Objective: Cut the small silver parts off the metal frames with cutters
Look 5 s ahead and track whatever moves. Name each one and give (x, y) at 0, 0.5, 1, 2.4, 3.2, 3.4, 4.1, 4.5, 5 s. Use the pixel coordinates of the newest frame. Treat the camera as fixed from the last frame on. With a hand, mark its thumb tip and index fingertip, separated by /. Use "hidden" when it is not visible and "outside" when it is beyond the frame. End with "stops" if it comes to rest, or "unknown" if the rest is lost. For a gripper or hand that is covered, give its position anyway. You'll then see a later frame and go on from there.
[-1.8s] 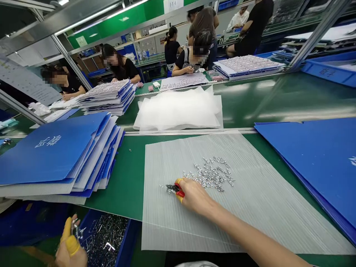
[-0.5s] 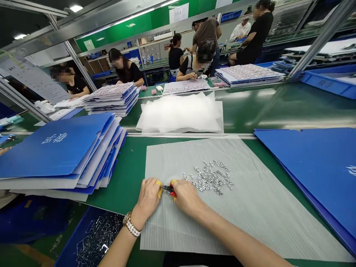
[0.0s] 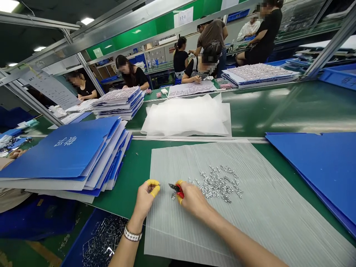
red-handled cutters: (178, 190) (196, 180) (200, 182) (202, 195) (198, 195) (196, 197) (217, 187) (211, 187) (212, 184)
small silver part: (160, 185) (181, 183) (186, 185) (191, 193) (188, 192) (187, 194) (202, 187) (201, 187) (196, 187)
left hand: (159, 186)/(160, 184) (181, 182)/(178, 180) (185, 183)/(183, 182) (188, 193)/(189, 192) (187, 191)/(185, 191) (186, 194)/(185, 193) (199, 192)/(200, 186) (200, 191)/(197, 186) (196, 188)/(192, 186)
right hand: (182, 195)/(178, 191) (185, 182)/(186, 176) (189, 184)/(190, 176) (211, 197)/(208, 196) (206, 198)/(201, 196) (206, 199)/(199, 195) (206, 189)/(206, 185) (201, 189)/(197, 180) (201, 186)/(201, 182)

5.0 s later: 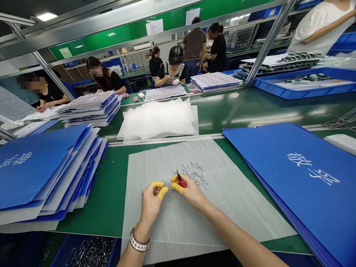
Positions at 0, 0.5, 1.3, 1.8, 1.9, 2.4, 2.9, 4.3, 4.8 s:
red-handled cutters: (181, 181) (178, 188) (179, 192) (179, 193) (179, 193) (187, 187) (150, 192) (159, 188) (165, 194)
left hand: (167, 188)/(165, 186) (167, 190)/(166, 188) (167, 194)/(168, 191) (167, 194)/(168, 191) (167, 194)/(168, 192) (154, 188)/(158, 185) (143, 204)/(144, 205) (142, 204)/(148, 197) (150, 200)/(151, 197)
right hand: (172, 185)/(173, 181) (180, 190)/(181, 191) (183, 193)/(183, 191) (184, 193)/(183, 193) (186, 193)/(183, 193) (189, 189)/(190, 190) (154, 194)/(153, 193) (161, 193)/(159, 191) unknown

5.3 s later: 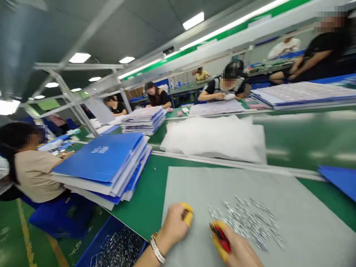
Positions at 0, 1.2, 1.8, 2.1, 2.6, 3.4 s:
red-handled cutters: (221, 237) (219, 218) (226, 216) (224, 224) (223, 228) (236, 232)
small silver part: hidden (204, 213) (202, 210) (204, 213) (208, 222) (205, 233)
left hand: (191, 215)/(193, 214) (203, 213)/(200, 211) (202, 210)/(198, 205) (205, 213)/(201, 210) (208, 223)/(205, 220) (203, 232)/(206, 229)
right hand: (215, 236)/(210, 230) (205, 212)/(207, 205) (220, 216)/(216, 207) (229, 228)/(227, 227) (234, 234)/(226, 227) (239, 238)/(230, 233)

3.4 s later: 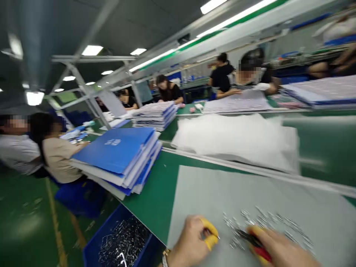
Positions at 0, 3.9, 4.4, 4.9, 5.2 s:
red-handled cutters: (253, 242) hidden hidden (297, 165) (249, 126)
white foam sheet: hidden (100, 146) (109, 126) (133, 125) (182, 132)
left hand: (215, 237)/(220, 234) (126, 139)/(123, 139) (109, 113)/(105, 111) (180, 102)/(179, 107) (236, 124)/(241, 121)

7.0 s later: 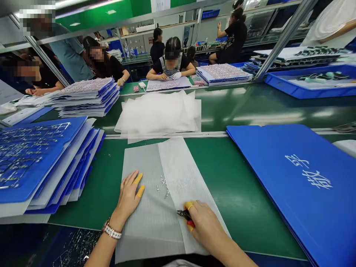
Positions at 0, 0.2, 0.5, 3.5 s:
red-handled cutters: (187, 216) (206, 209) (257, 206) hidden
translucent foam work sheet: (164, 199) (166, 200) (173, 200) (186, 190)
right hand: (194, 220)/(186, 214) (201, 208)/(199, 206) (250, 205)/(248, 197) unknown

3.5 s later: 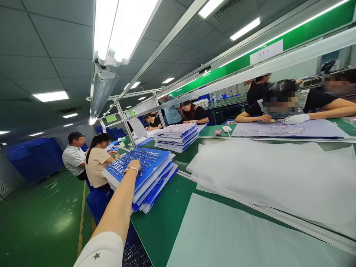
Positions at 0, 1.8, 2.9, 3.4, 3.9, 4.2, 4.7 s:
bunch of metal frames: hidden (175, 183) (206, 209) (207, 203) (199, 209) stops
metal frame with silver parts: hidden hidden (213, 224) (214, 226) (214, 217) (199, 245) outside

